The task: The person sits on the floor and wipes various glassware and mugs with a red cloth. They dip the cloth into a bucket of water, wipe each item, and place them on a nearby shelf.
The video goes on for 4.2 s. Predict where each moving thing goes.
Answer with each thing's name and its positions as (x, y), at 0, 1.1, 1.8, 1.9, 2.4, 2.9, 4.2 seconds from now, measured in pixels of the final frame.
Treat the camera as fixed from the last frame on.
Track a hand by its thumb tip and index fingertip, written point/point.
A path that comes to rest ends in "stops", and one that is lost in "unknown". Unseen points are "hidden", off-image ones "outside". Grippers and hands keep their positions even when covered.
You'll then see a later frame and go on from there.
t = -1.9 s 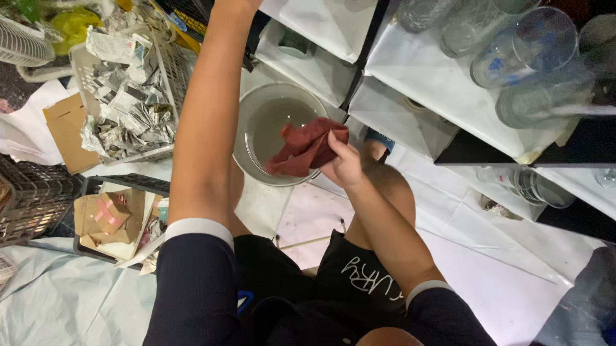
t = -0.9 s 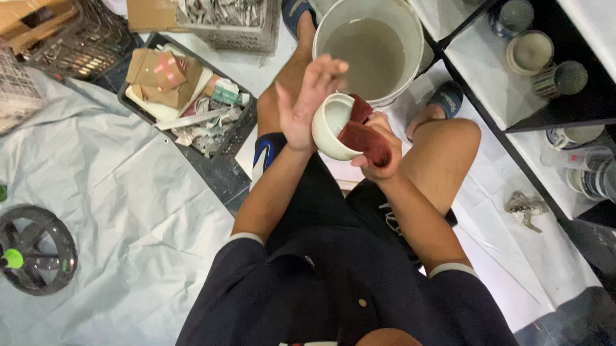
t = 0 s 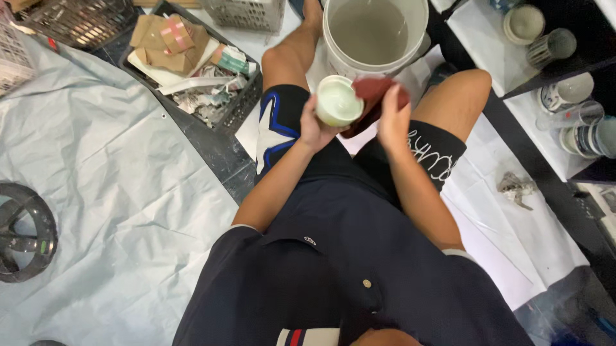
red cloth: (373, 101) (334, 117) (325, 114) (328, 116) (337, 116) (350, 113) (357, 121)
small pale green-white bowl: (339, 101) hidden hidden hidden (322, 127) (339, 126) (341, 129)
left hand: (311, 91)/(344, 86) (315, 104)/(343, 99) (313, 107)/(336, 98) (315, 105)/(336, 98) (318, 108)/(344, 104) (330, 104)/(354, 104) (331, 113)/(351, 112)
right hand: (394, 86)/(376, 83) (320, 145)/(326, 137) (331, 149)/(331, 137) (338, 149)/(341, 139) (337, 150)/(335, 137) (339, 151)/(342, 139) (339, 151)/(342, 142)

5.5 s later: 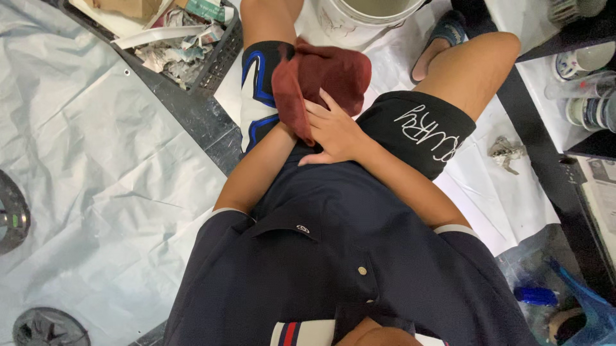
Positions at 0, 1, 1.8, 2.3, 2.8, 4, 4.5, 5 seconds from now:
red cloth: (320, 85) (321, 80) (325, 83) (347, 70) (433, 60) (427, 37) (425, 46) (463, 16)
left hand: (297, 74)/(313, 63) (311, 85)/(316, 74) (339, 108)/(327, 75) (356, 74)/(361, 54) (381, 3)/outside outside unknown
right hand: (303, 165)/(295, 119) (324, 114)/(328, 105) (332, 115)/(332, 104) (401, 78)/(400, 61) (455, 33)/(455, 15) (453, 31)/(437, 15) (473, 45)/(456, 32) (514, 13)/outside

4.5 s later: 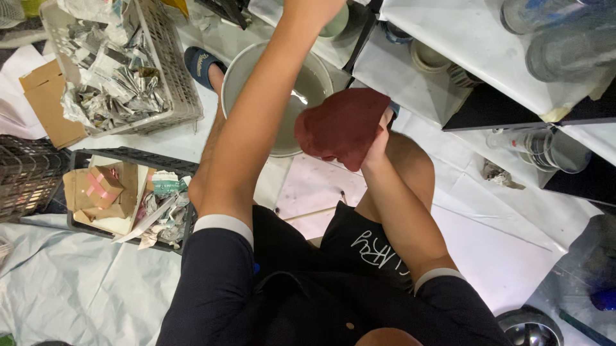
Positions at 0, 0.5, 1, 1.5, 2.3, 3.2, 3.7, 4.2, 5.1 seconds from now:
red cloth: (342, 127) (358, 102) (297, 171) (309, 162) (298, 169) (306, 167) (295, 169) (313, 145) (320, 155)
white mug with yellow duck print: hidden hidden (265, 153) (293, 147) (284, 145) (292, 142) (285, 157) (295, 133) (301, 134)
right hand: (384, 113)/(365, 101) (402, 85)/(364, 71) (338, 181)/(307, 143) (308, 177)/(304, 169) (303, 179)/(297, 167) (310, 174)/(298, 166) (305, 184)/(294, 175) (317, 155)/(315, 143) (316, 164)/(314, 114)

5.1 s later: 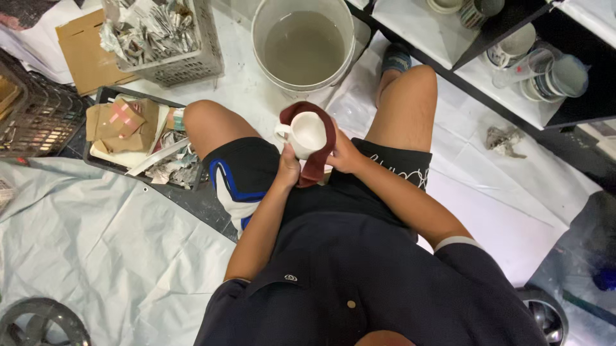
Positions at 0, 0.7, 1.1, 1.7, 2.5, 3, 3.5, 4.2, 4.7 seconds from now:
red cloth: (320, 149) (318, 125) (311, 121) (338, 111) (298, 140) (321, 116) (310, 118) (312, 145) (335, 116)
white mug with yellow duck print: (306, 134) (300, 119) (305, 116) (311, 111) (304, 113) (300, 114) (294, 113) (294, 139) (314, 123)
left hand: (287, 142)/(303, 128) (303, 137)/(300, 128) (302, 117)/(307, 100) (316, 142)/(310, 132) (284, 109)/(306, 108) (307, 131)/(303, 133) (283, 106)/(300, 109) (290, 112)/(301, 108) (326, 143)/(312, 108)
right hand: (315, 155)/(318, 114) (322, 115)/(316, 99) (313, 128)/(317, 97) (318, 104)/(315, 86) (300, 147)/(297, 110) (320, 99)/(308, 93) (313, 116)/(310, 98) (319, 140)/(310, 106) (344, 98)/(329, 94)

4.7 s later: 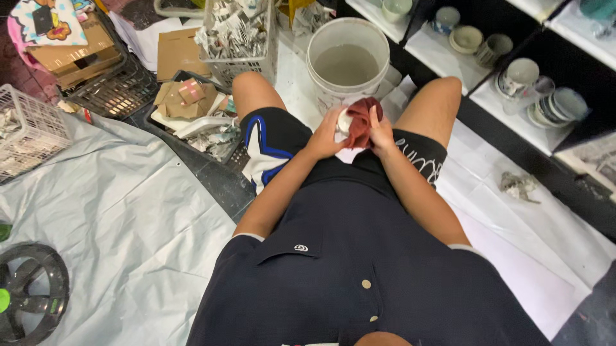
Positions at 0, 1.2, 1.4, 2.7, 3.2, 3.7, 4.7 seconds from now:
red cloth: (362, 122) (348, 111) (343, 113) (375, 105) (343, 118) (347, 119) (338, 115)
white mug with yellow duck print: (344, 122) (328, 116) (327, 115) (327, 108) (335, 108) (330, 113) (324, 101)
left hand: (351, 140)/(345, 105) (326, 113)/(334, 120) (323, 113)/(331, 116) (320, 109)/(325, 103) (333, 116)/(337, 109) (337, 123)/(332, 98) (324, 110)/(330, 91)
right hand: (373, 106)/(360, 104) (354, 121)/(362, 104) (348, 124)/(352, 106) (382, 110)/(383, 100) (348, 124)/(353, 108) (351, 117)/(347, 114) (342, 122)/(350, 98)

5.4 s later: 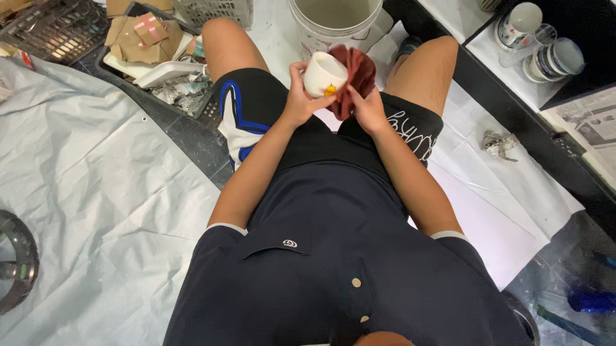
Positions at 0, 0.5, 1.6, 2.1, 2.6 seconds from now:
red cloth: (354, 79) (358, 85) (355, 72) (355, 50) (360, 72)
white mug with yellow duck print: (324, 76) (319, 80) (323, 67) outside (365, 6)
left hand: (331, 95)/(311, 65) (301, 79)/(316, 66) (311, 55)/(327, 52) (314, 8)/outside (381, 10)/outside
right hand: (353, 81)/(355, 63) (351, 85)/(357, 70) (352, 66)/(359, 58) (387, 37)/(371, 28) (390, 58)/(375, 59)

